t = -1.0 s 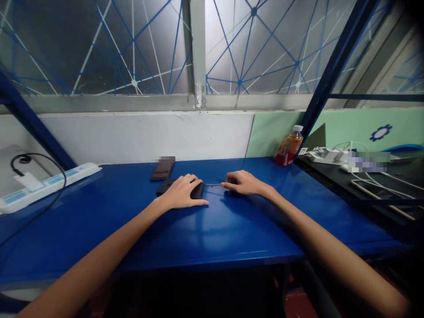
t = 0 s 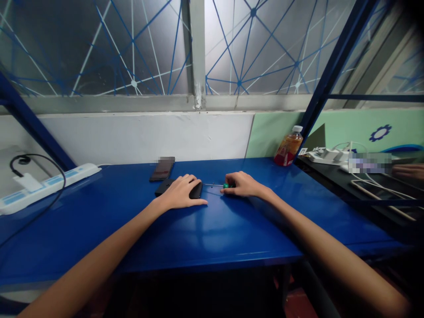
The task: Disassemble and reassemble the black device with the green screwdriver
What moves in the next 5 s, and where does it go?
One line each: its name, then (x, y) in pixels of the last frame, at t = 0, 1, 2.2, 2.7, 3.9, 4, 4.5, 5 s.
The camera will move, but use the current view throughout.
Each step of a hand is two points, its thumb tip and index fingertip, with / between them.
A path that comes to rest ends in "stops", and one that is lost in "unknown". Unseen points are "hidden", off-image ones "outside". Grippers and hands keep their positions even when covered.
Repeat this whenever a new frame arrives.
green-handled screwdriver: (225, 185) (224, 184) (230, 178) (231, 178) (225, 190) stops
left hand: (207, 203)/(203, 183) (207, 203)/(205, 180) (212, 204)/(212, 186) (206, 205)/(209, 180) (205, 201)/(204, 181) stops
right hand: (222, 192)/(228, 188) (222, 184)/(230, 187) (227, 178)/(236, 183) (229, 177)/(240, 184) (221, 195)/(234, 195) (221, 197)/(232, 195) (220, 190)/(231, 195) (221, 192)/(230, 195)

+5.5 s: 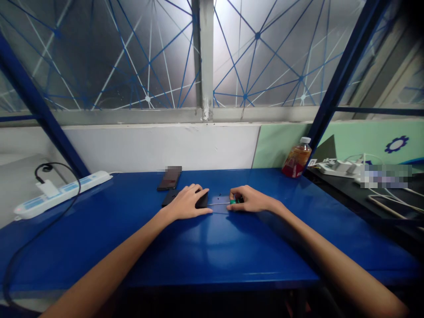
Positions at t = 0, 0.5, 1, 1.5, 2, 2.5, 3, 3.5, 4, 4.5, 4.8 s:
left hand: (213, 211)/(211, 190) (213, 212)/(211, 190) (213, 212)/(211, 190) (213, 212)/(211, 190) (212, 212)/(212, 190) (213, 211)/(214, 192) (209, 210)/(215, 196) (209, 210)/(213, 199) (210, 208)/(212, 204) (209, 207)/(211, 206) (211, 203)/(212, 205)
right hand: (228, 209)/(234, 204) (229, 211)/(237, 205) (228, 206)/(238, 204) (228, 197)/(239, 205) (229, 211)/(236, 203) (230, 209)/(237, 203) (230, 206)/(240, 208) (229, 203)/(238, 208) (229, 204)/(236, 204) (231, 211)/(237, 202) (232, 208)/(239, 201)

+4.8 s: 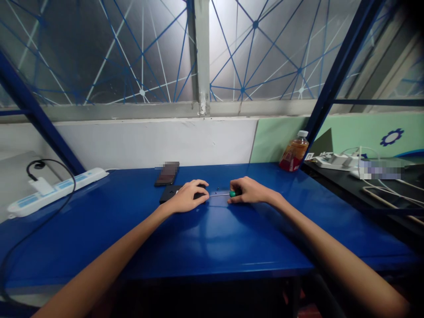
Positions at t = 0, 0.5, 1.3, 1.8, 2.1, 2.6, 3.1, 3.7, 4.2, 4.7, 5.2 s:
green-handled screwdriver: (231, 194) (237, 180) (238, 181) (238, 182) (238, 182) (237, 183) (236, 184) (234, 188) (232, 190) (227, 195) (225, 194)
black device casing: (183, 194) (181, 196) (183, 196) (186, 192) (188, 187) (186, 186) (189, 186) (192, 182) (193, 180) (194, 181) (197, 177)
left hand: (208, 197)/(209, 200) (211, 193)/(213, 195) (217, 190)/(219, 188) (200, 203)/(200, 183) (197, 193)/(197, 181) (188, 177)/(195, 180) (186, 180)/(186, 179) (185, 181)/(182, 177) (186, 178)/(182, 174) (188, 178)/(182, 175) (182, 173)/(178, 168)
right hand: (229, 202)/(236, 195) (234, 187)/(242, 183) (236, 185)/(241, 182) (235, 187)/(241, 184) (235, 187)/(243, 186) (235, 187)/(242, 185) (234, 189)/(241, 187) (233, 192)/(238, 190) (231, 195)/(235, 192) (223, 201)/(231, 199) (222, 198)/(231, 198)

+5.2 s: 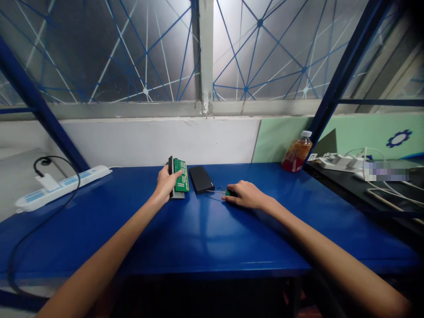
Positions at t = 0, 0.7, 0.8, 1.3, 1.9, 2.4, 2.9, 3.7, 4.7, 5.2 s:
green-handled screwdriver: (227, 193) (236, 169) (235, 169) (248, 158) (230, 169) (230, 170) (229, 171) (229, 172) stops
green circuit board on metal base: (179, 178) (199, 211) (201, 211) (211, 209) stops
left hand: (184, 171)/(181, 167) (204, 210)/(212, 197) (205, 211)/(213, 197) (218, 224)/(220, 193) (229, 191)/(233, 190) (229, 192)/(234, 195) (230, 192)/(233, 193) (228, 193)/(231, 193) (231, 194)/(230, 194) (204, 188)/(205, 177)
right hand: (224, 198)/(233, 197) (239, 168)/(238, 177) (238, 170)/(236, 172) (237, 161)/(242, 162) (223, 167)/(237, 173) (223, 169)/(237, 175) (222, 171)/(238, 175) (222, 172)/(237, 175) (219, 177)/(230, 177) (220, 177)/(225, 176)

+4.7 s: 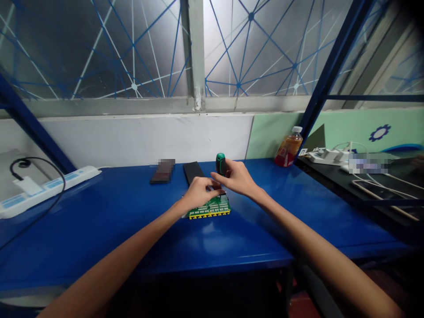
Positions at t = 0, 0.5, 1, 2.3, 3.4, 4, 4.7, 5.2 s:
left hand: (224, 191)/(224, 191) (198, 186)/(199, 175) (195, 178)/(200, 173) (223, 190)/(226, 190) (222, 189)/(223, 189) (222, 190)/(227, 189) (223, 192)/(225, 190) (222, 193)/(225, 192)

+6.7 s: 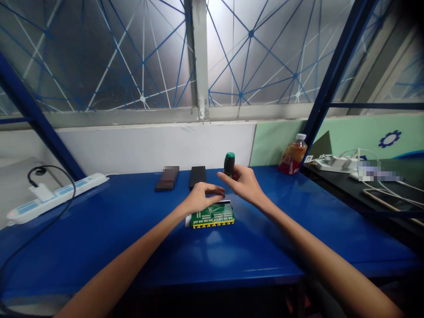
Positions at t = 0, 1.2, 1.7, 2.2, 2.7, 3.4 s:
green-handled screwdriver: (228, 170) (211, 174) (214, 186) stops
left hand: (224, 197)/(226, 195) (207, 211)/(209, 203) (211, 208)/(210, 204) (213, 210)/(215, 212) (214, 213)/(214, 213) (215, 214)/(218, 209)
right hand: (219, 174)/(230, 180) (203, 177)/(214, 183) (206, 193)/(213, 198) (207, 193)/(212, 197) (206, 196)/(213, 200) (202, 195)/(211, 201)

